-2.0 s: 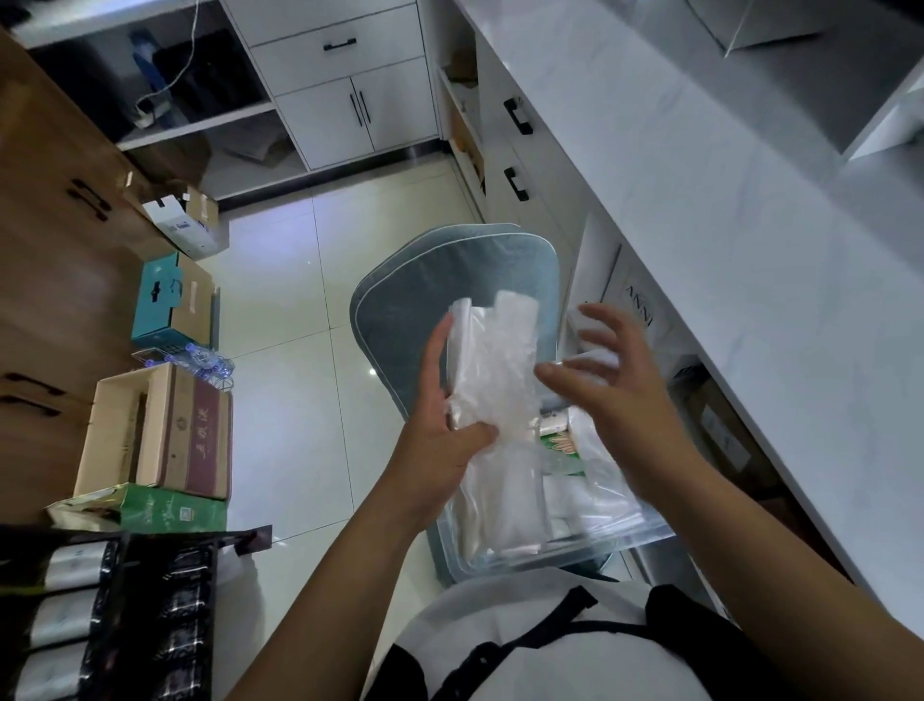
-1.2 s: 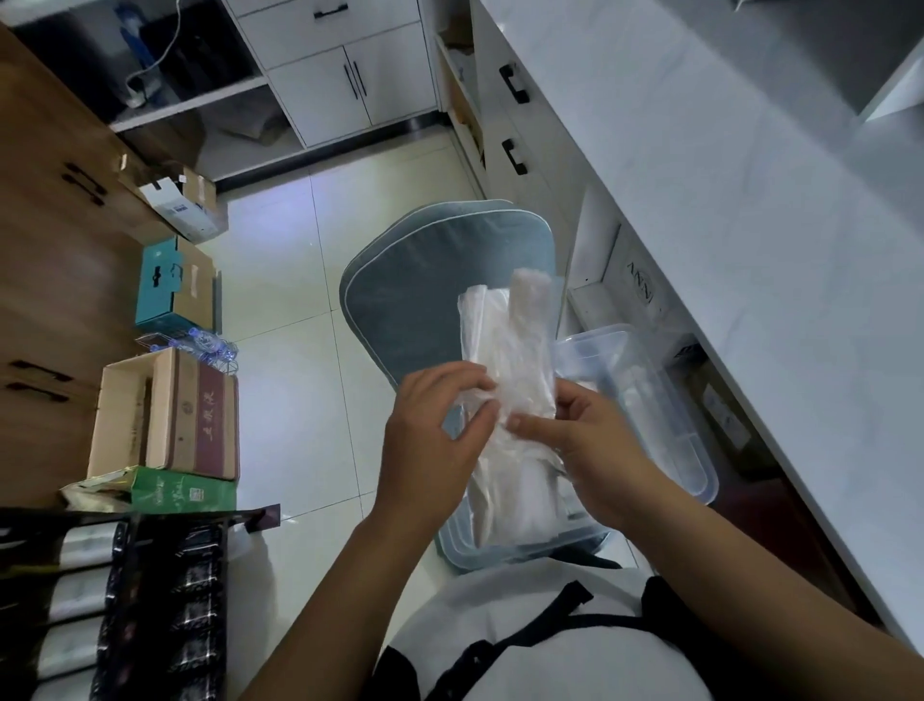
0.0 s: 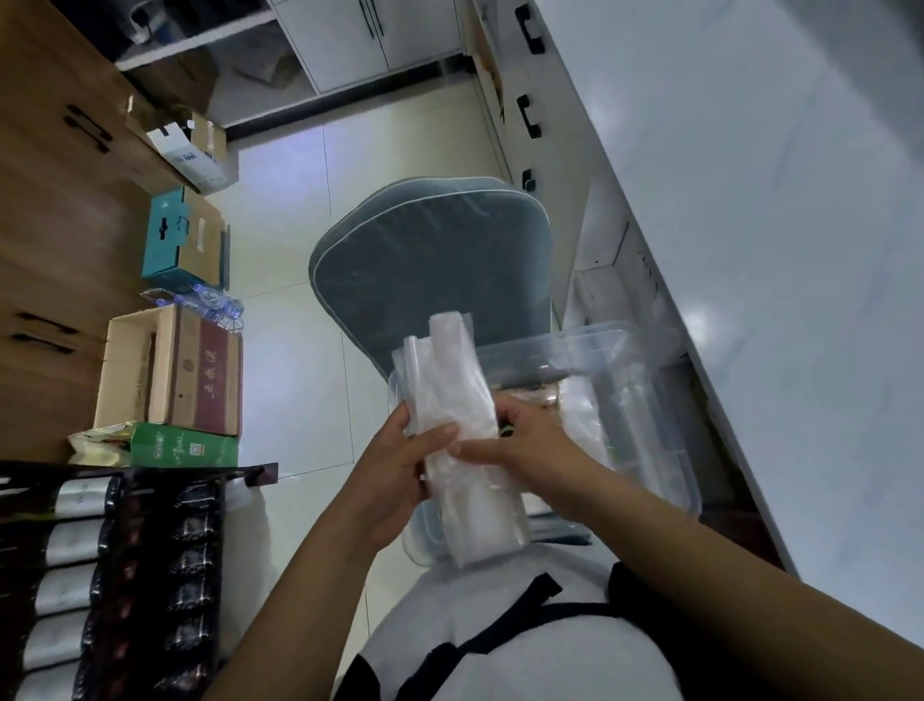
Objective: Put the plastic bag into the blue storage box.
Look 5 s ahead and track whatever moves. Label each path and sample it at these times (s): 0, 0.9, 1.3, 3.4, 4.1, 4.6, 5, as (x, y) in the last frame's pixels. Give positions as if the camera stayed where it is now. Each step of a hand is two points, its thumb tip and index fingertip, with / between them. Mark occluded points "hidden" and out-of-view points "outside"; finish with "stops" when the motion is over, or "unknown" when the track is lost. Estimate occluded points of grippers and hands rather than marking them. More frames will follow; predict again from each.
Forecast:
bundle of clear plastic bags: (459, 437) (474, 452) (456, 434) hidden hidden hidden hidden
small folded clear plastic bag: (582, 419) (582, 428) (555, 418) hidden hidden hidden hidden
left hand: (460, 421)/(446, 390) (477, 467)/(470, 450) (457, 453)/(457, 429) unknown
right hand: (447, 443)/(451, 410) (575, 438)/(607, 438) (557, 429)/(569, 418) unknown

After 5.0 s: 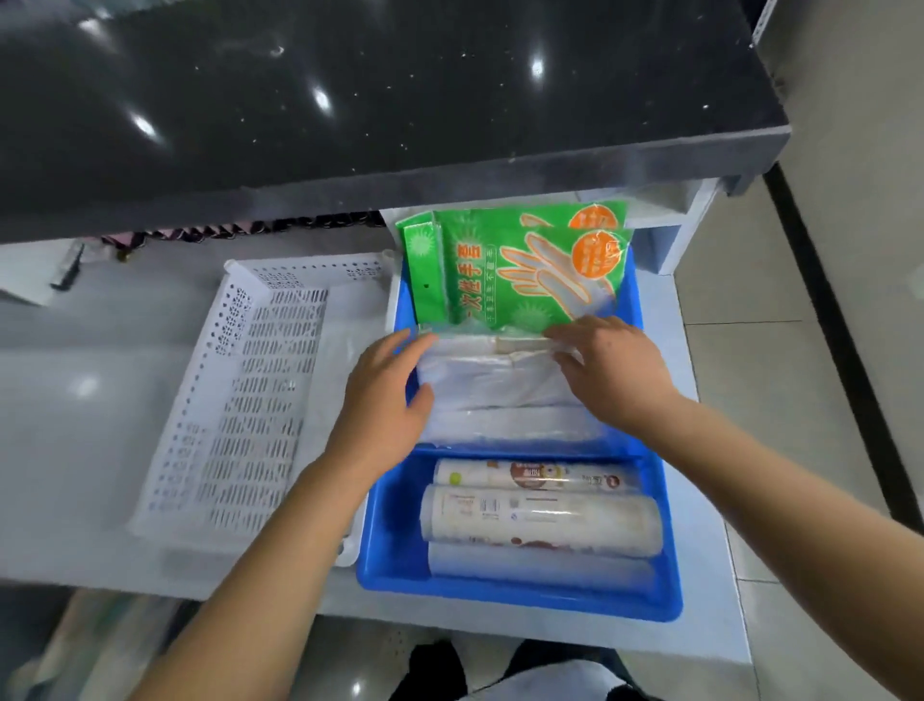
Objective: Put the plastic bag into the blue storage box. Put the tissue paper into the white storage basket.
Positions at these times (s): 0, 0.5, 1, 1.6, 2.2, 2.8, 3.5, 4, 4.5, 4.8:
bundle of clear plastic bags: (498, 376) (532, 359) stops
left hand: (422, 388)/(429, 340) (218, 692)/(185, 623) unknown
right hand: (563, 354)/(554, 344) (263, 697)/(258, 606) outside outside (48, 662)/(68, 644) (103, 647)/(113, 630) outside outside outside outside

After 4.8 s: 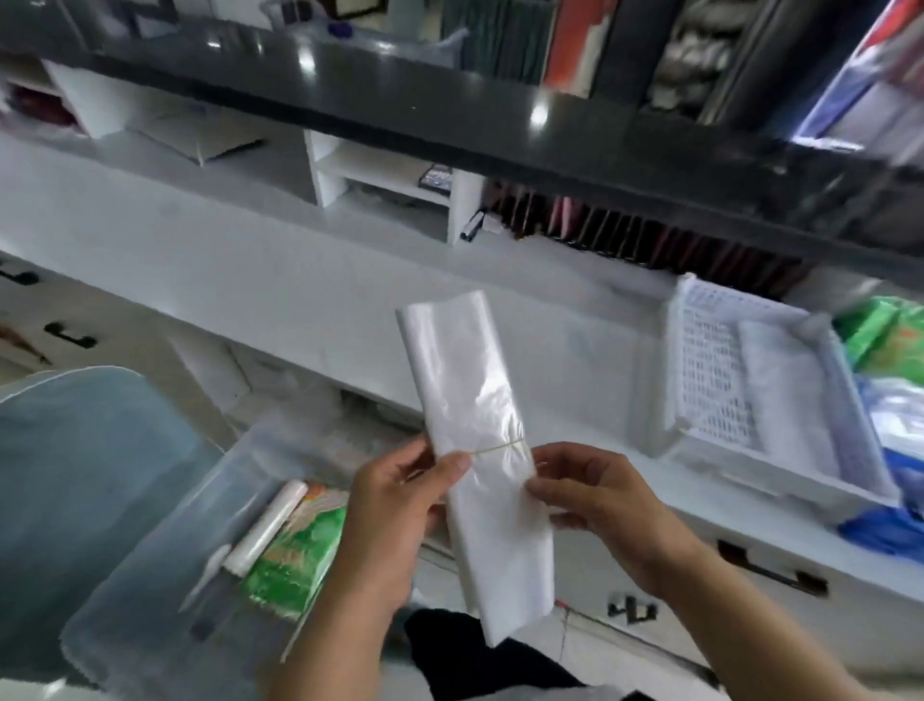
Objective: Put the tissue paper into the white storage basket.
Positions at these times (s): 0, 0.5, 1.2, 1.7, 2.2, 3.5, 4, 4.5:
white folded bundle with rubber band: (478, 460) (670, 531) (922, 452) (876, 411) (719, 374) (712, 389) stops
left hand: (471, 462)/(473, 441) (675, 512)/(657, 479) outside/(881, 396) (785, 318)/(720, 289) (694, 377)/(696, 354) (565, 466)/(555, 439) (437, 545)/(400, 529) (310, 632)/(294, 629)
right hand: (532, 490)/(519, 470) (701, 546)/(691, 515) outside (909, 437)/(884, 386) (733, 409)/(732, 377) (657, 402)/(630, 377) (526, 508)/(502, 481) (389, 575)/(367, 530)

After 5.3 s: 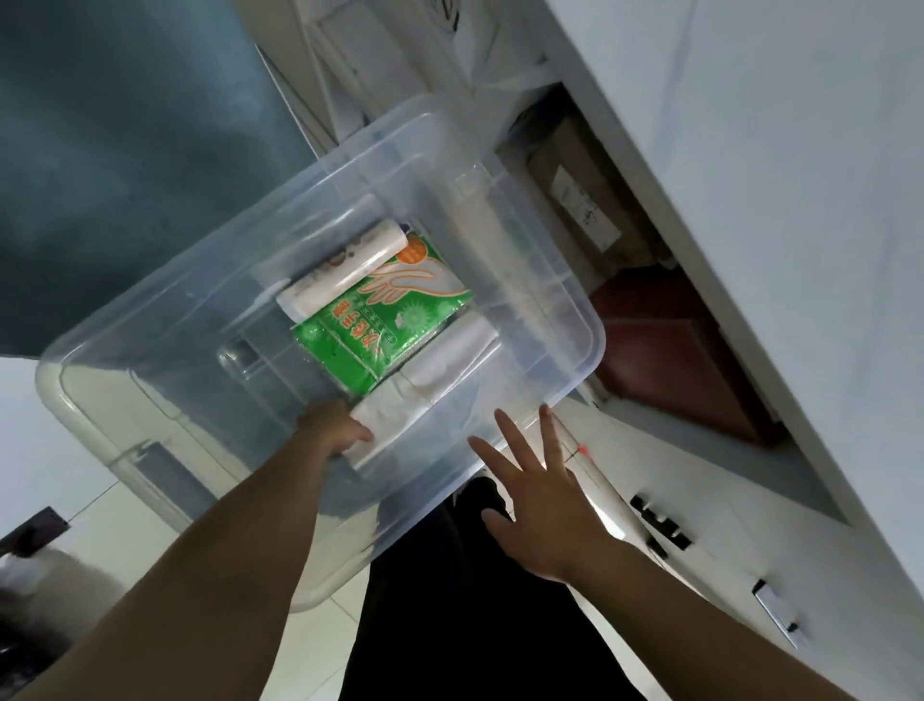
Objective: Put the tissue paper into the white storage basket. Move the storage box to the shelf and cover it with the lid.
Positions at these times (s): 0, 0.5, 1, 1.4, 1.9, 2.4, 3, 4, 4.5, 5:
white folded bundle with rubber band: (423, 387) (426, 402) (436, 448) (415, 446) outside outside outside outside outside outside
left hand: (377, 438)/(351, 421) (383, 451)/(386, 437) (358, 534)/(393, 473) unknown
right hand: (484, 503)/(472, 428) (499, 481)/(495, 428) (528, 461)/(484, 476) unknown

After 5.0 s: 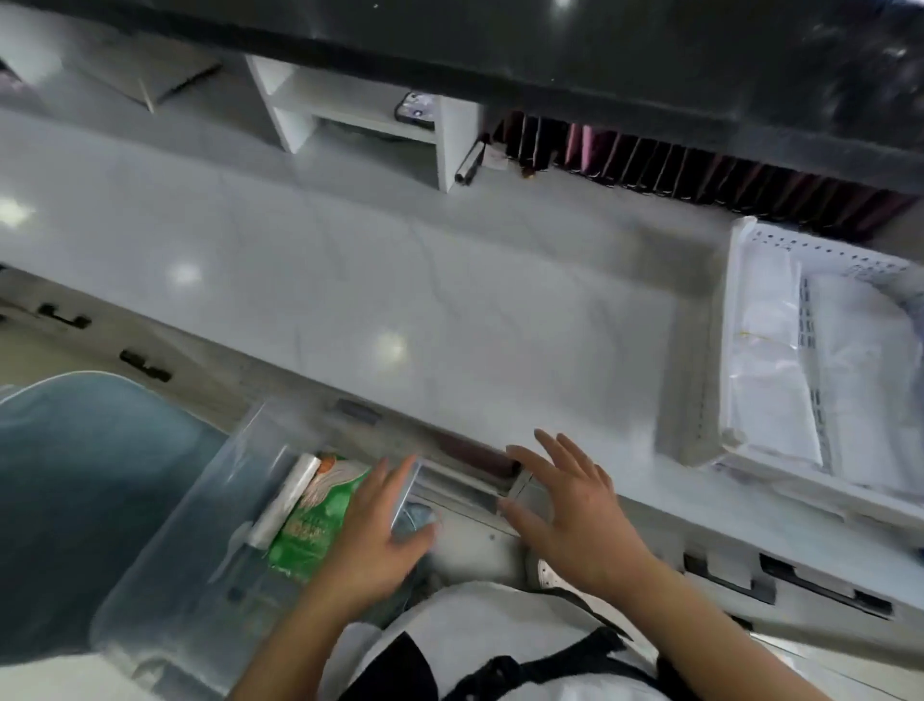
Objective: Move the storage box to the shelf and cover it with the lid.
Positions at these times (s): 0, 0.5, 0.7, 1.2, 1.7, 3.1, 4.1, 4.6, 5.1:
clear plastic storage box: (253, 549) (253, 549) (253, 549) (253, 549) (260, 548) (236, 675) outside outside outside
left hand: (436, 522)/(418, 447) (395, 582)/(393, 502) (420, 605)/(422, 519) outside outside outside outside outside outside
right hand: (498, 495)/(504, 438) (450, 545)/(475, 497) (467, 605)/(493, 546) outside outside (262, 629)/(307, 592) outside outside outside

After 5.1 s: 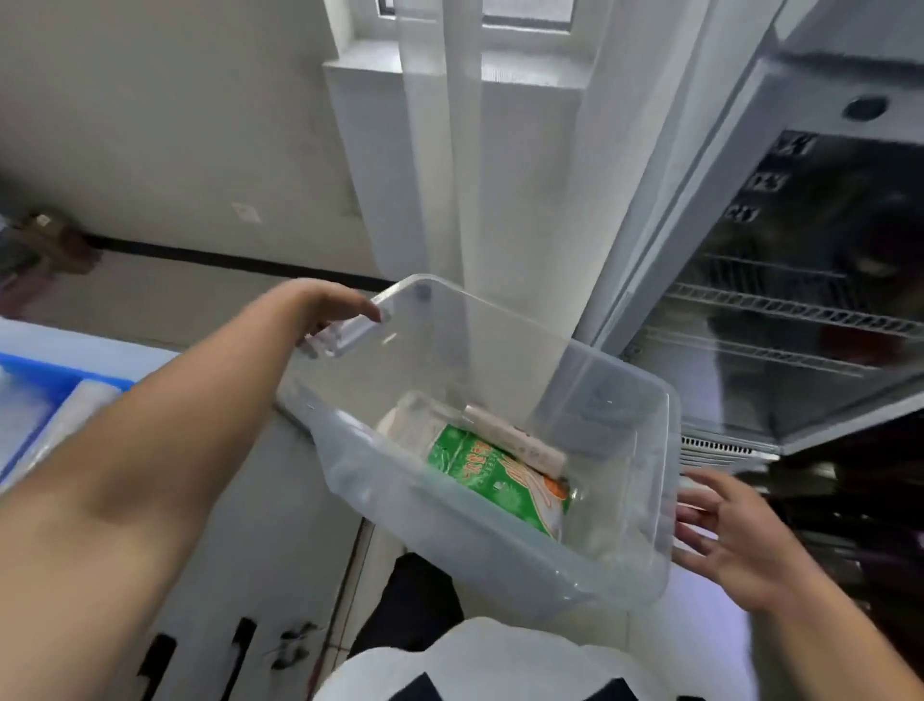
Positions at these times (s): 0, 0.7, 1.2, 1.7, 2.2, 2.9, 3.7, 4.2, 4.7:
clear plastic storage box: (484, 448) (317, 159) (195, 84) (49, 86) outside outside outside outside outside
left hand: (385, 319)/(358, 321) (289, 188)/(269, 193) (110, 172)/(113, 200) outside/(0, 211) outside outside outside outside outside
right hand: (677, 476)/(663, 494) (480, 219)/(474, 238) (309, 89)/(313, 97) (149, 65)/(159, 84) outside outside outside outside outside

